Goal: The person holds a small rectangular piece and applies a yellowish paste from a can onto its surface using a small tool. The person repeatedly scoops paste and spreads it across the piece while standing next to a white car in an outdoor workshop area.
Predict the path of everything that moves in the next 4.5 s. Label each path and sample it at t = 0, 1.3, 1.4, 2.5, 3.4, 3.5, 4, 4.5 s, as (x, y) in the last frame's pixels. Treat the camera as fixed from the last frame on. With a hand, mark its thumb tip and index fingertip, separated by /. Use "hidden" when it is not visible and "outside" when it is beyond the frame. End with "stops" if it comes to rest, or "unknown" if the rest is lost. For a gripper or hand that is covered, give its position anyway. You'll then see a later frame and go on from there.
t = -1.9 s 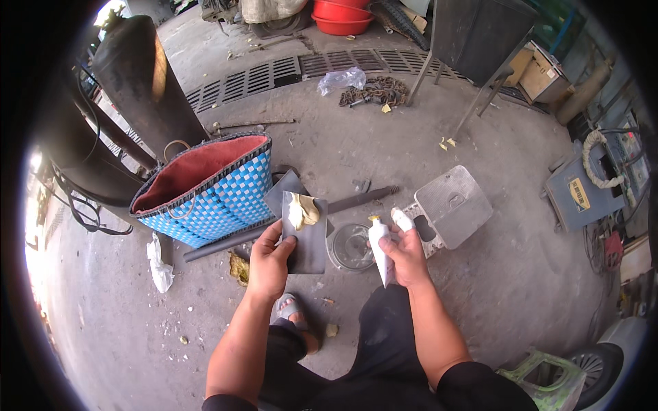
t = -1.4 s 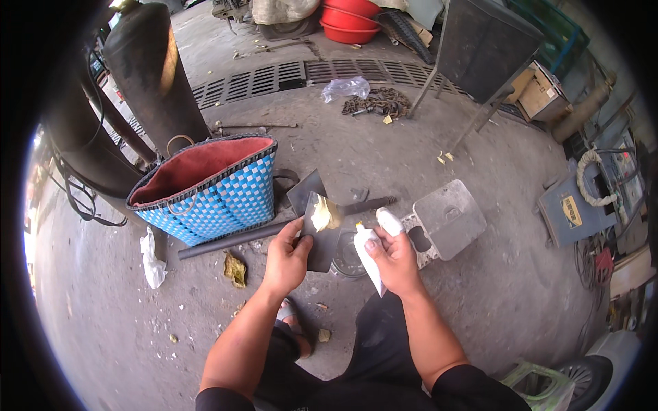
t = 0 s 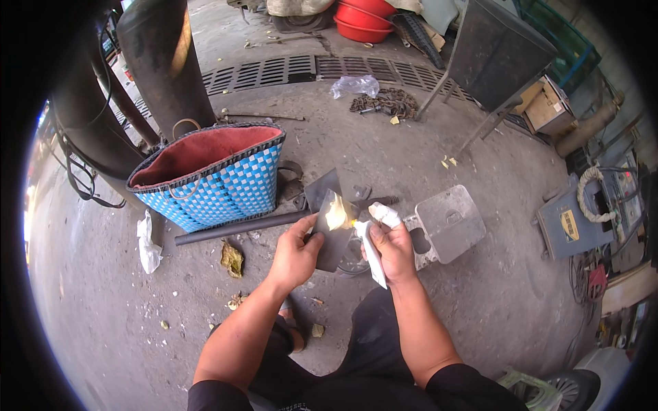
dark rectangular putty mixing plate: (334, 232) (307, 223) (303, 222) hidden hidden hidden hidden hidden
gray metal putty scraper: (321, 189) (289, 181) (284, 180) hidden hidden hidden hidden hidden
white hardener tube: (371, 252) (364, 252) (353, 252) (354, 253) (354, 253) (354, 253) hidden hidden
left hand: (320, 235)/(321, 215) (295, 228)/(300, 207) (291, 226)/(294, 207) unknown
right hand: (373, 226)/(372, 208) (360, 244)/(365, 230) (355, 244)/(359, 232) (417, 410)/(398, 389) unknown

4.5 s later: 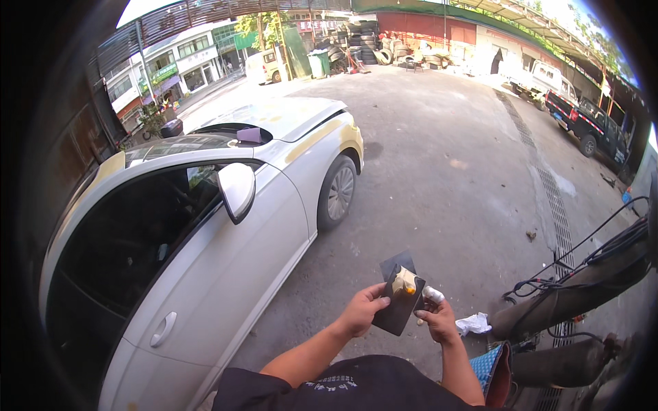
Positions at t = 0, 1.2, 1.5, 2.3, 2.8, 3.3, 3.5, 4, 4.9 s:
dark rectangular putty mixing plate: (399, 301) (391, 288) (386, 271) (384, 277) (365, 294) (360, 266) (359, 266) (352, 285) (359, 280)
gray metal putty scraper: (396, 264) (442, 295) (413, 318) (406, 296) (389, 283) (366, 265) (381, 251) (376, 256) (394, 260)
left hand: (389, 299)/(397, 285) (379, 287)/(390, 271) (374, 278)/(381, 256) (372, 281)/(390, 269) (345, 277)/(379, 283) (341, 265)/(366, 257) (341, 266)/(361, 255) (329, 267)/(364, 271) (340, 267)/(371, 267)
right hand: (420, 311)/(424, 291) (450, 300)/(464, 280) (421, 323)/(429, 300) (416, 290)/(419, 268) (409, 301)/(390, 285) (392, 284)/(380, 261) (391, 283)/(377, 259) (403, 280)/(382, 264) (408, 282)/(395, 261)

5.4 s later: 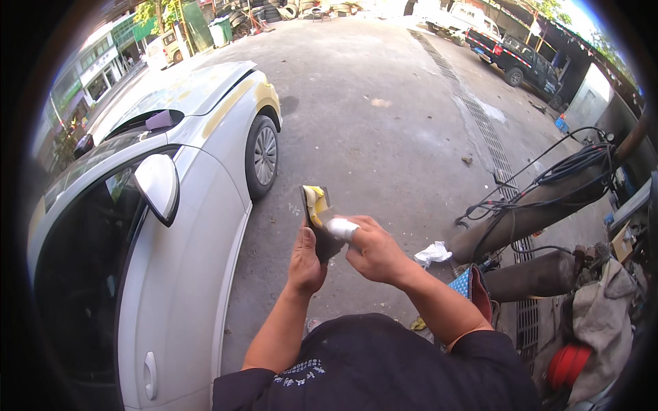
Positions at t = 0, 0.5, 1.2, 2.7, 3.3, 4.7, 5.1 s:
dark rectangular putty mixing plate: (321, 223) (327, 252) (340, 212) (327, 255) (331, 225) (323, 231) (339, 241)
gray metal putty scraper: (333, 220) (342, 223) (361, 243) (342, 216) (362, 240) (368, 256) (383, 214)
left hand: (304, 228)/(318, 209) (300, 236)/(334, 228) (327, 234)/(336, 206) (294, 240)/(335, 232) (325, 236)/(335, 208) (316, 245)/(321, 215) (323, 242)/(340, 229)
right hand: (363, 239)/(342, 216) (380, 244)/(353, 231) (369, 239)/(356, 213) (379, 235)/(359, 228) (370, 235)/(357, 211) (380, 250)/(370, 228) (397, 216)/(386, 188)

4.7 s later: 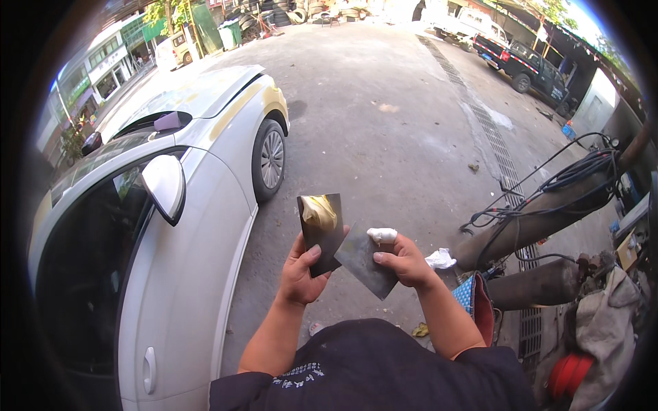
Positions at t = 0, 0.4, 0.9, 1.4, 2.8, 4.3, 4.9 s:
dark rectangular putty mixing plate: (323, 234) (338, 245) (332, 233) (322, 233) (341, 260) (329, 237) (327, 241)
gray metal putty scraper: (367, 261) (381, 220) (384, 206) (350, 225) (367, 221) (354, 219) (394, 238)
left hand: (316, 248)/(321, 219) (323, 245)/(340, 233) (307, 234)/(335, 221) (302, 232)/(327, 220) (311, 246)/(349, 238) (314, 241)/(326, 225) (295, 239)/(331, 224)
right hand: (379, 255)/(370, 233) (394, 222)/(384, 194) (371, 228)/(359, 208) (375, 248)/(352, 232) (396, 240)/(376, 227) (374, 244)/(357, 223) (401, 247)/(395, 219)

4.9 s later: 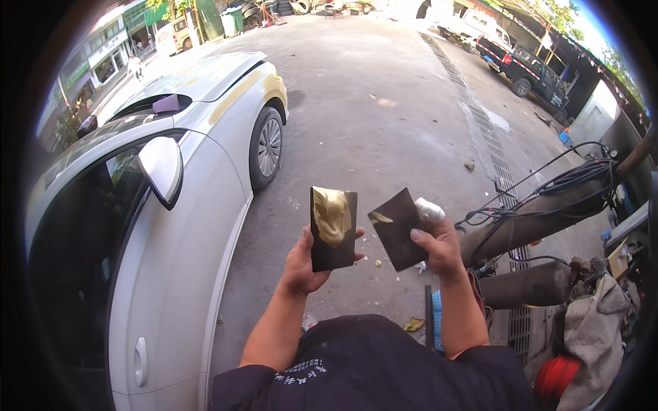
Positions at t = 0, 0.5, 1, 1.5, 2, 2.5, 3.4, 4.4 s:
dark rectangular putty mixing plate: (333, 229) (364, 237) (349, 239) (328, 218) (343, 246) (346, 229) (328, 224) (343, 237)
gray metal putty scraper: (401, 229) (397, 227) (372, 204) (344, 222) (372, 207) (379, 231) (364, 269) (388, 214)
left hand: (301, 226)/(338, 212) (351, 254)/(359, 235) (321, 230)/(356, 225) (318, 224)/(329, 206) (311, 230)/(352, 225) (339, 237)/(348, 220) (319, 244)/(324, 208) (326, 231)/(347, 222)
right hand: (408, 238)/(403, 210) (409, 220)/(402, 193) (393, 225)/(378, 209) (370, 242)/(349, 226) (400, 229)/(385, 211) (389, 226)/(378, 201) (376, 264)/(363, 239) (402, 210)/(396, 182)

